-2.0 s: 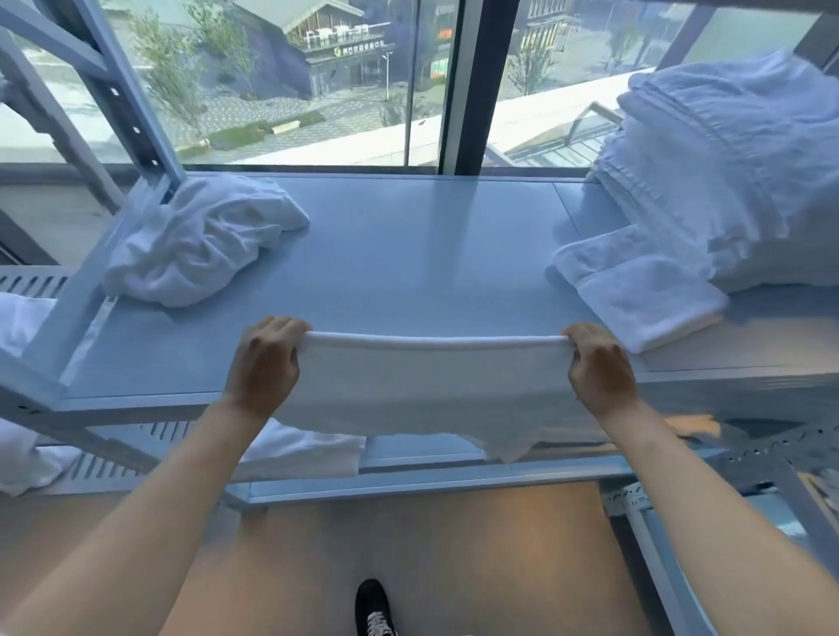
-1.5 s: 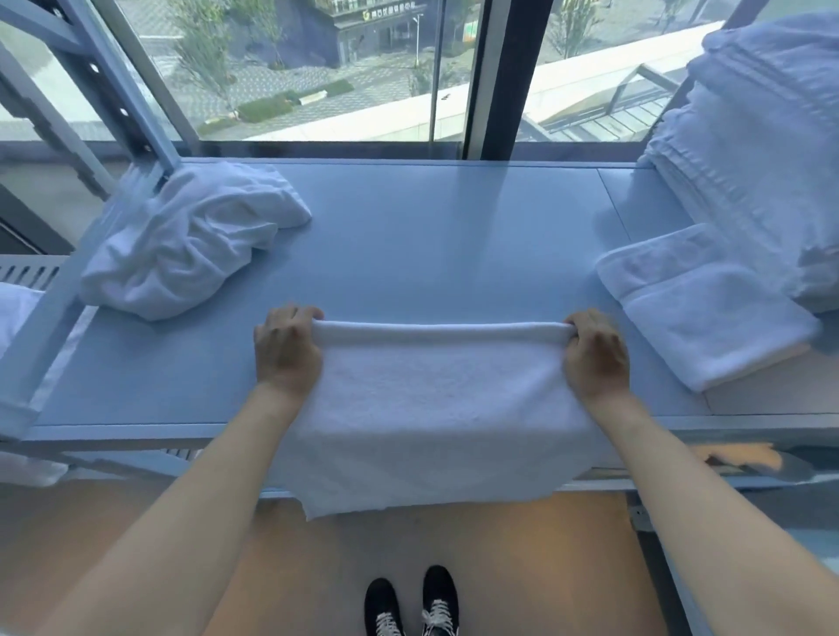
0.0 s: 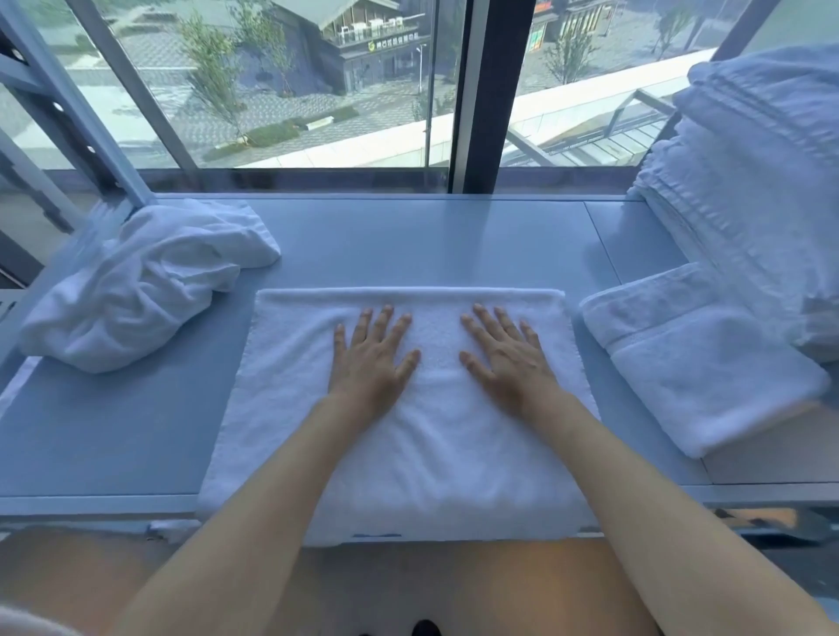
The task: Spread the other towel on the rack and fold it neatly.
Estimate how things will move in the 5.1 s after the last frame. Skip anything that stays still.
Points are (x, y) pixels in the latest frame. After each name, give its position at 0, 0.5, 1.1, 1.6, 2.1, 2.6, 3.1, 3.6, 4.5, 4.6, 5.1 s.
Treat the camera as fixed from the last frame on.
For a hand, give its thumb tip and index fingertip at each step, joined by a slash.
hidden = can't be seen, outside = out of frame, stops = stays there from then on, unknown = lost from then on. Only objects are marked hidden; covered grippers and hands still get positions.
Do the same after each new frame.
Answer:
white terry towel with border band: (413, 409) (406, 397) (408, 405) (414, 364) (417, 354) (420, 358) (421, 333) (416, 355) (425, 349) (426, 353) (422, 355)
left hand: (414, 349)/(403, 313) (397, 402)/(390, 363) (356, 468)/(346, 413) (374, 361)/(364, 324) (425, 488)/(431, 450) (286, 468)/(317, 430) (286, 416)/(316, 387) (252, 468)/(288, 432) (253, 496)/(285, 468) (271, 487)/(292, 485) (342, 429)/(337, 380)
right hand: (466, 351)/(468, 314) (464, 329)/(465, 296) (495, 489)/(492, 433) (484, 374)/(483, 333) (438, 482)/(429, 426) (552, 455)/(520, 414) (558, 393)/(533, 370) (557, 461)/(530, 429) (646, 482)/(595, 433) (615, 478)/(577, 436) (515, 374)/(520, 335)

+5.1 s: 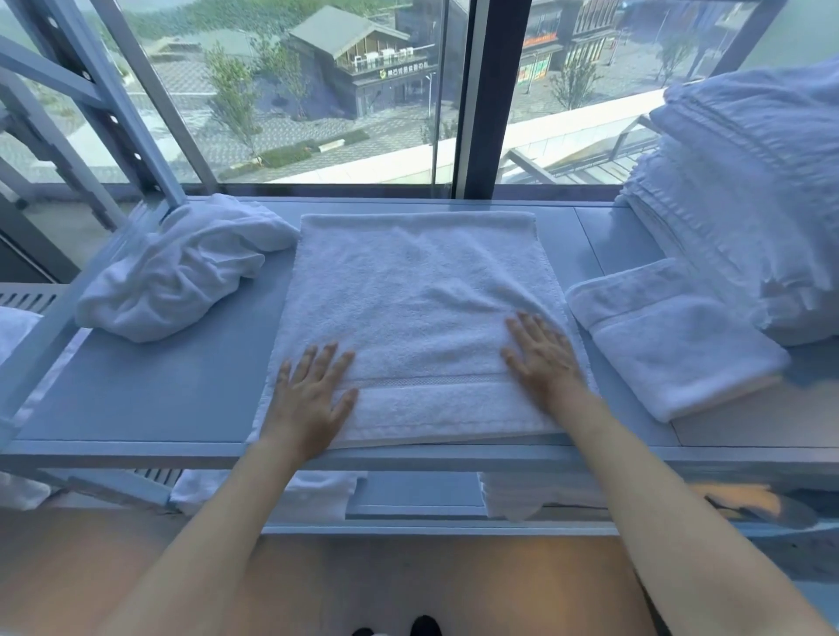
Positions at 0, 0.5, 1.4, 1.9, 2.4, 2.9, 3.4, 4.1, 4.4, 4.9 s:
white terry towel with border band: (423, 328) (425, 350) (406, 369) (412, 367) (410, 383) (405, 394) (406, 396) (409, 405) (410, 407) (406, 419)
left hand: (352, 388)/(349, 351) (409, 372)/(400, 336) (406, 371)/(401, 338) (408, 373)/(402, 336) (346, 396)/(339, 359) (341, 408)/(334, 365) (341, 438)/(333, 393) (334, 455)/(328, 404) (321, 460)/(312, 407) (296, 463)/(297, 429)
right hand: (506, 350)/(512, 317) (450, 371)/(452, 332) (463, 308)/(467, 280) (480, 302)/(485, 274) (463, 374)/(460, 337) (460, 376)/(453, 338) (448, 414)/(448, 371) (517, 466)/(518, 413) (509, 468)/(509, 401) (514, 464)/(512, 411)

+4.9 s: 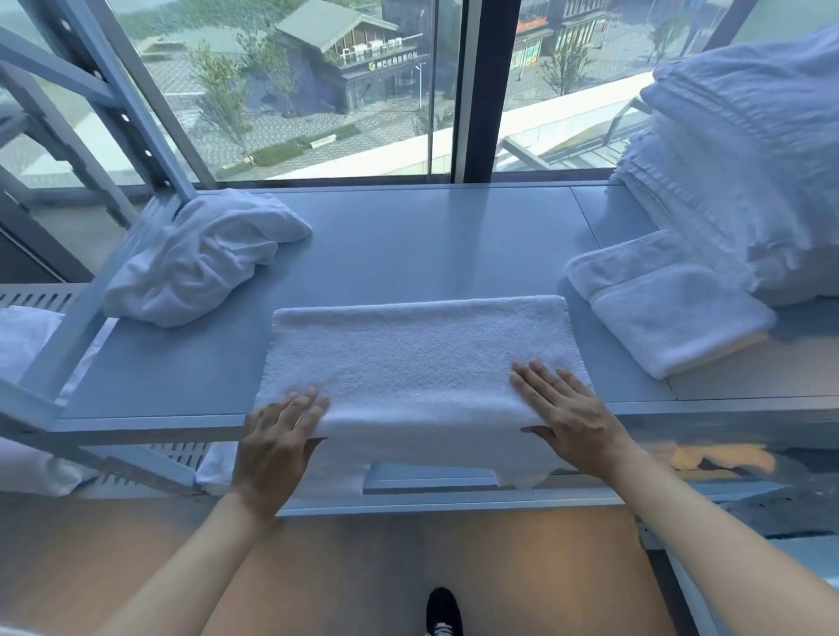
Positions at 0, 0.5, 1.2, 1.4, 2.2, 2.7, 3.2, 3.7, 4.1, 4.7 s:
white terry towel with border band: (422, 383) (342, 478) (321, 584) (360, 552) (429, 373) (417, 356) (413, 360) (406, 364) (407, 347) (408, 322)
left hand: (322, 429)/(320, 399) (172, 526)/(197, 509) (125, 590)/(136, 574) (183, 537)/(187, 523) (278, 316)/(290, 304) (400, 409)/(401, 379) (348, 445)/(373, 387) (312, 433)/(353, 398) (265, 377)/(303, 348) (252, 272)/(281, 247)
right hand: (523, 421)/(519, 375) (539, 498)/(498, 476) (525, 571)/(493, 536) (577, 537)/(542, 513) (572, 319)/(544, 303) (432, 407)/(432, 372) (506, 440)/(465, 376) (519, 429)/(474, 387) (562, 377)/(524, 344) (566, 273)/(531, 256)

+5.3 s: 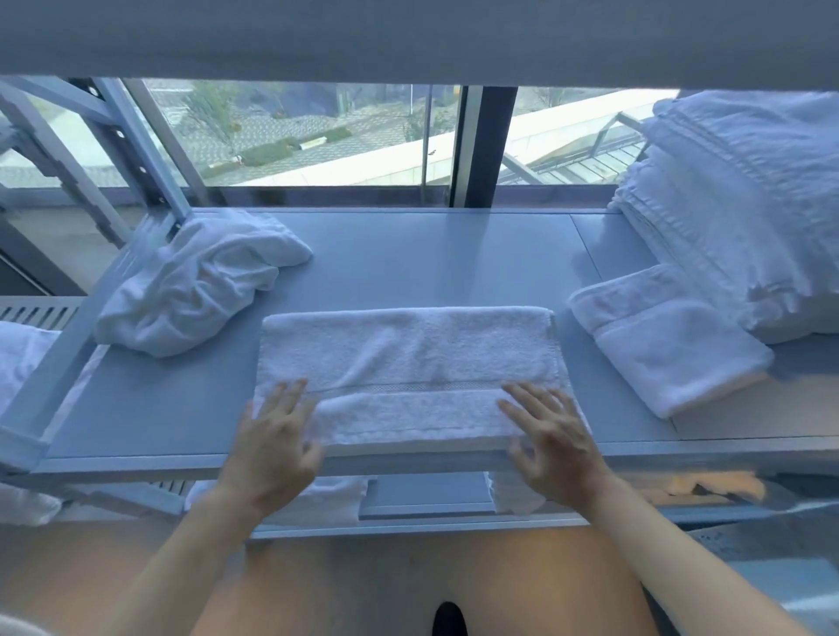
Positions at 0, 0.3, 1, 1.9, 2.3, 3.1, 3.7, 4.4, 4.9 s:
white terry towel with border band: (414, 378) (407, 376) (404, 389) (417, 390) (420, 411) (414, 434) (574, 605) (506, 496) (455, 393)
left hand: (311, 439)/(319, 402) (388, 376)/(385, 341) (336, 402)/(318, 365) (383, 430)/(374, 386) (398, 460)/(394, 408) (380, 494)/(379, 484) (537, 629)/(544, 622) (443, 475)/(461, 449) (354, 342)/(380, 321)
right hand: (520, 441)/(501, 406) (415, 373)/(413, 338) (410, 379)/(433, 347) (433, 407)/(422, 368) (436, 436)/(426, 393) (459, 486)/(464, 457) (681, 625)/(656, 592) (573, 468)/(552, 443) (508, 334)/(496, 316)

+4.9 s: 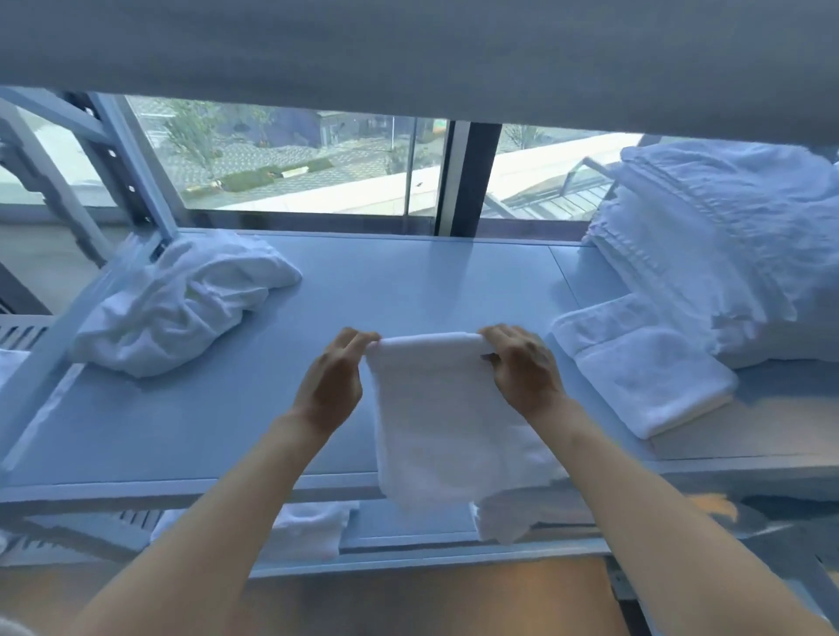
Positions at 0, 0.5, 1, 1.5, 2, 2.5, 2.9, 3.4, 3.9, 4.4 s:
white terry towel with border band: (446, 414) (469, 402) (455, 376) (449, 380) (458, 382) (462, 383) (454, 381) (391, 393) (390, 398) (447, 370)
folded white towel: (642, 365) (642, 365) (642, 365) (642, 365) (642, 365) (644, 362) (612, 366) (573, 371) stops
left hand: (346, 363)/(373, 342) (391, 381)/(427, 363) (405, 434)/(425, 404) (386, 439)/(417, 406) (416, 439)/(418, 420) (503, 429)/(499, 398) (496, 429)/(491, 398) (411, 432)/(410, 408) (348, 398)/(328, 363) (417, 364)/(413, 331)
right hand: (497, 357)/(486, 338) (452, 410)/(449, 380) (480, 440)/(471, 399) (527, 439)/(501, 404) (576, 437)/(557, 398) (609, 384)/(612, 353) (573, 384)/(581, 355) (462, 387)/(475, 364) (420, 384)/(458, 352) (498, 350)/(518, 308)

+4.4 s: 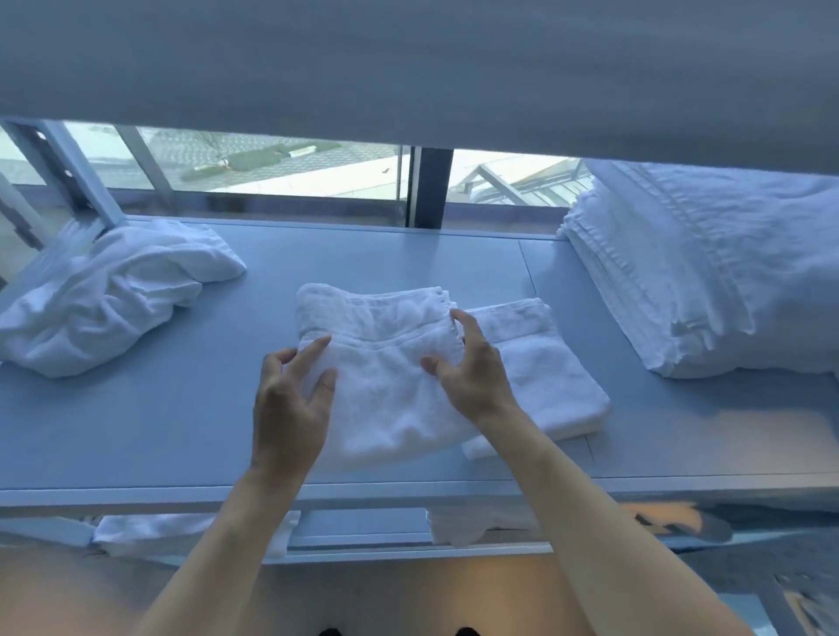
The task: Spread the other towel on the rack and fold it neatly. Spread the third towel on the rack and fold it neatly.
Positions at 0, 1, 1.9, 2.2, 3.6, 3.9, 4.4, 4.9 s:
white terry towel with border band: (383, 374) (506, 369) (574, 351) (595, 348) stops
crumpled white towel: (115, 294) (115, 294) (115, 294) (115, 294) (265, 345) (299, 370) (327, 409) (310, 407)
left hand: (329, 372)/(325, 337) (477, 373)/(467, 349) (519, 343)/(510, 313) (402, 334)/(395, 305) (204, 442)/(220, 403) (233, 442)/(240, 403) (243, 378)/(250, 357) (242, 365)/(219, 384)
right hand: (425, 357)/(452, 312) (518, 365)/(513, 328) (559, 342)/(557, 312) (450, 336)/(451, 304) (219, 342)/(233, 298) (289, 390)/(279, 345) (370, 401)/(360, 376) (428, 374)/(413, 359)

